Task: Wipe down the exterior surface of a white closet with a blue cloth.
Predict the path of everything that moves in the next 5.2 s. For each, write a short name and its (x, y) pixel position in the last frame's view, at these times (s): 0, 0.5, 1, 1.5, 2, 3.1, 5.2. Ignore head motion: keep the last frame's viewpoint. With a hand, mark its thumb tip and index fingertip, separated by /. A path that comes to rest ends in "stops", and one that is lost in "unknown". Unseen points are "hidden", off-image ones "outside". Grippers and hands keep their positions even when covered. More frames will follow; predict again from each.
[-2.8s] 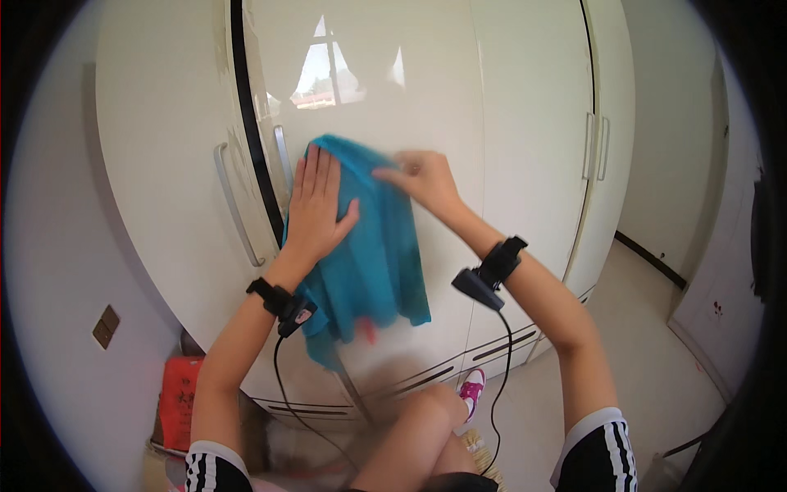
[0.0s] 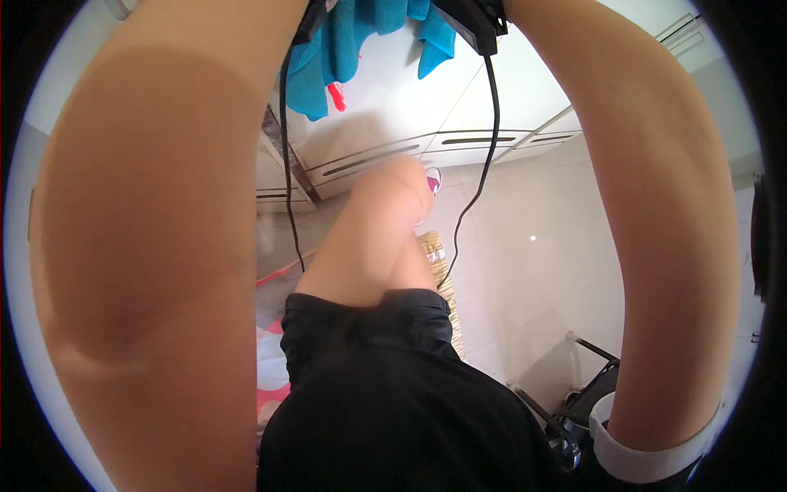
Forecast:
blue cloth: hidden (376, 13) (422, 14) (455, 32) (491, 63) (505, 95) (396, 66)

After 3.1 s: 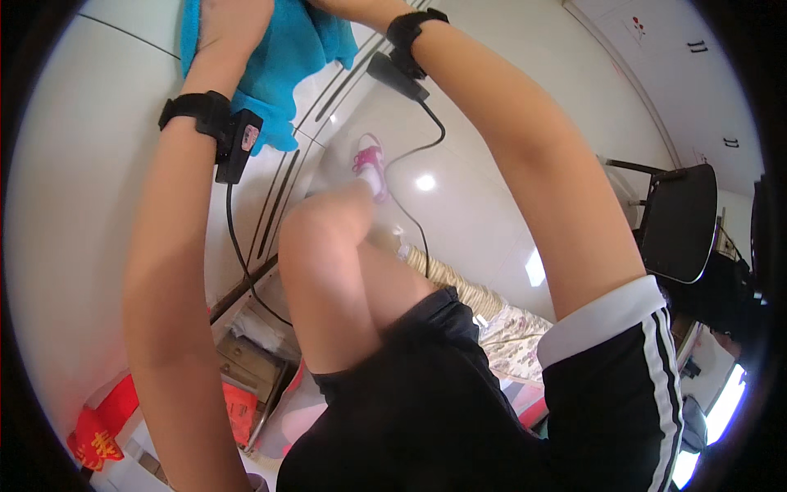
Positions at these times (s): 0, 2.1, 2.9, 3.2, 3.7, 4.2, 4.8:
blue cloth: (280, 61) (148, 260) (132, 240) (164, 240) (87, 280) (114, 276) (116, 272)
left hand: outside (44, 243)/(31, 238) (107, 222)/(67, 233) (150, 226)/(106, 231) (66, 245)/(24, 284) (88, 264)/(54, 287) (134, 235)/(60, 269)
right hand: outside (72, 276)/(19, 257) (135, 181)/(93, 194) (168, 196)/(131, 206) (67, 229)/(22, 261) (109, 222)/(62, 246) (119, 246)/(65, 262)

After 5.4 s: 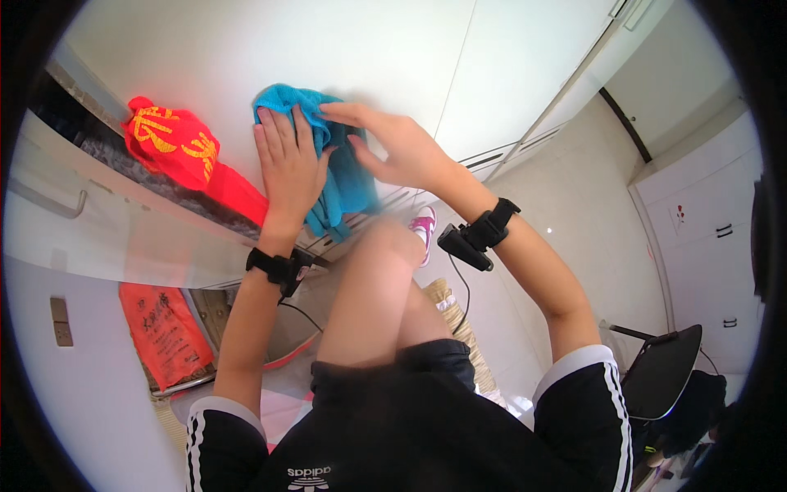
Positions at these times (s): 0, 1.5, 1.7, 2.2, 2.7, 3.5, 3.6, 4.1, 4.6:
blue cloth: (338, 162) (324, 155) (323, 171) (326, 180) stops
left hand: (331, 148)/(288, 107) (312, 140)/(283, 95) (316, 149)/(290, 104) (323, 173)/(303, 138) (316, 163)/(287, 124) (307, 158)/(281, 123) (307, 157)/(282, 122) (311, 159)/(288, 123) (318, 163)/(297, 125)
right hand: (359, 142)/(328, 111) (343, 122)/(366, 128) (326, 140)/(300, 136) (351, 173)/(345, 167) (469, 211)/(450, 209) (466, 398)/(481, 391) (464, 394)/(478, 388) (471, 405)/(478, 401) (507, 452)/(507, 447)

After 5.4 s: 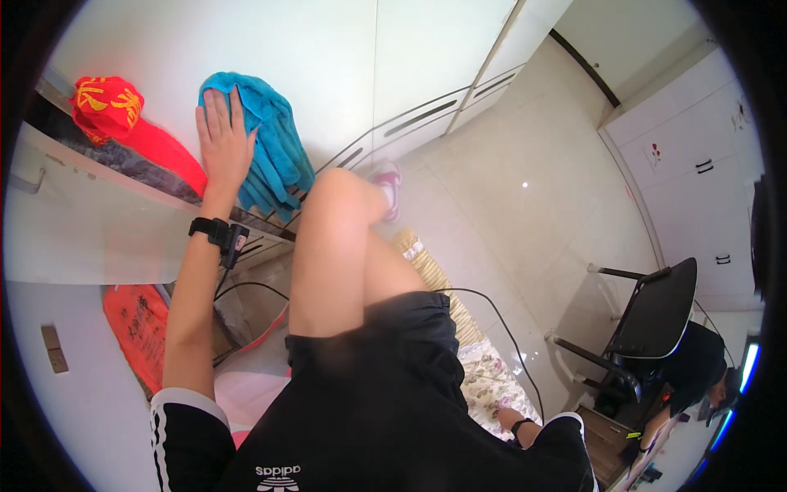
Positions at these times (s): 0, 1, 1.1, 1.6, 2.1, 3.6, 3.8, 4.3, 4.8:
blue cloth: hidden (262, 148) (266, 145) (249, 115) (252, 124) (236, 131) (236, 130) (239, 136) (235, 137)
small clear plastic wrapper: hidden (438, 166) (397, 128) (267, 91) (239, 101) (224, 102) (223, 103) (215, 112) (211, 117)
right hand: (515, 417)/(514, 417) (441, 176)/(430, 162) (396, 138)/(385, 125) (267, 99)/(260, 88) (254, 92)/(247, 91) (227, 106)/(224, 95) (227, 110)/(223, 97) (221, 110)/(216, 97) (221, 114)/(214, 105)

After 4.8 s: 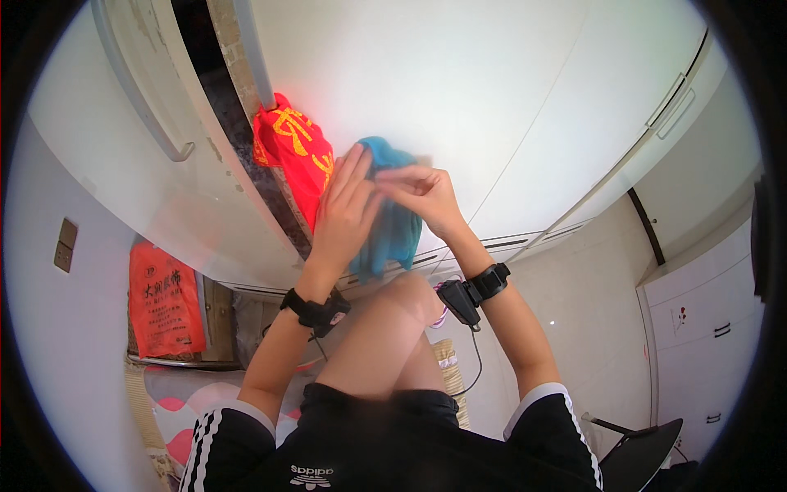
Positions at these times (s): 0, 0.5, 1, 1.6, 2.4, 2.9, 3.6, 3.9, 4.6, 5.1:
small clear plastic wrapper: (376, 186) (375, 185) (378, 185) (378, 186) (381, 194) (380, 201) stops
left hand: (375, 193)/(369, 187) (376, 191)/(368, 185) (377, 189)/(369, 185) (368, 191)/(367, 184) (378, 201)/(368, 198) (370, 202)/(368, 198) (368, 196)/(365, 195) (370, 201)/(365, 198) (376, 211)/(364, 207) (359, 206)/(356, 205)
right hand: (386, 189)/(381, 176) (385, 189)/(381, 177) (384, 186)/(382, 176) (387, 188)/(384, 177) (388, 189)/(383, 184) (390, 194)/(386, 192) stops

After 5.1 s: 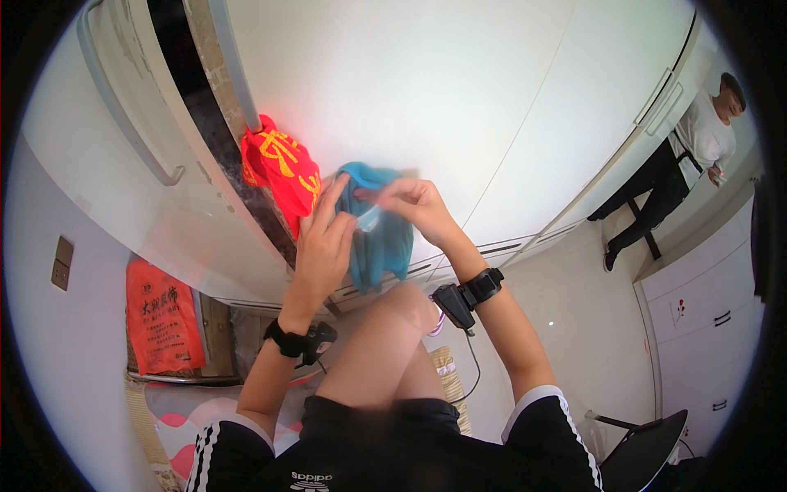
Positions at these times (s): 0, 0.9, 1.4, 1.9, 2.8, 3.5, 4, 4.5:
blue cloth: (379, 236) (382, 232) (385, 230) (387, 233) (373, 238) (378, 240) (381, 236) (375, 200)
small clear plastic wrapper: (369, 218) (378, 216) (381, 208) (381, 207) hidden hidden hidden hidden
left hand: (352, 223)/(348, 222) (369, 234)/(365, 228) (362, 209)/(362, 198) (371, 220)/(362, 191) (369, 226)/(354, 194) (377, 226)/(368, 193) (381, 225)/(369, 193) (383, 204)/(355, 176)
right hand: (381, 203)/(375, 207) (383, 198)/(380, 199) (386, 198)/(382, 198) (389, 192)/(381, 190) (504, 484)/(503, 480) (395, 416)/(389, 415) (409, 327)/(393, 316) (378, 243)/(392, 202)

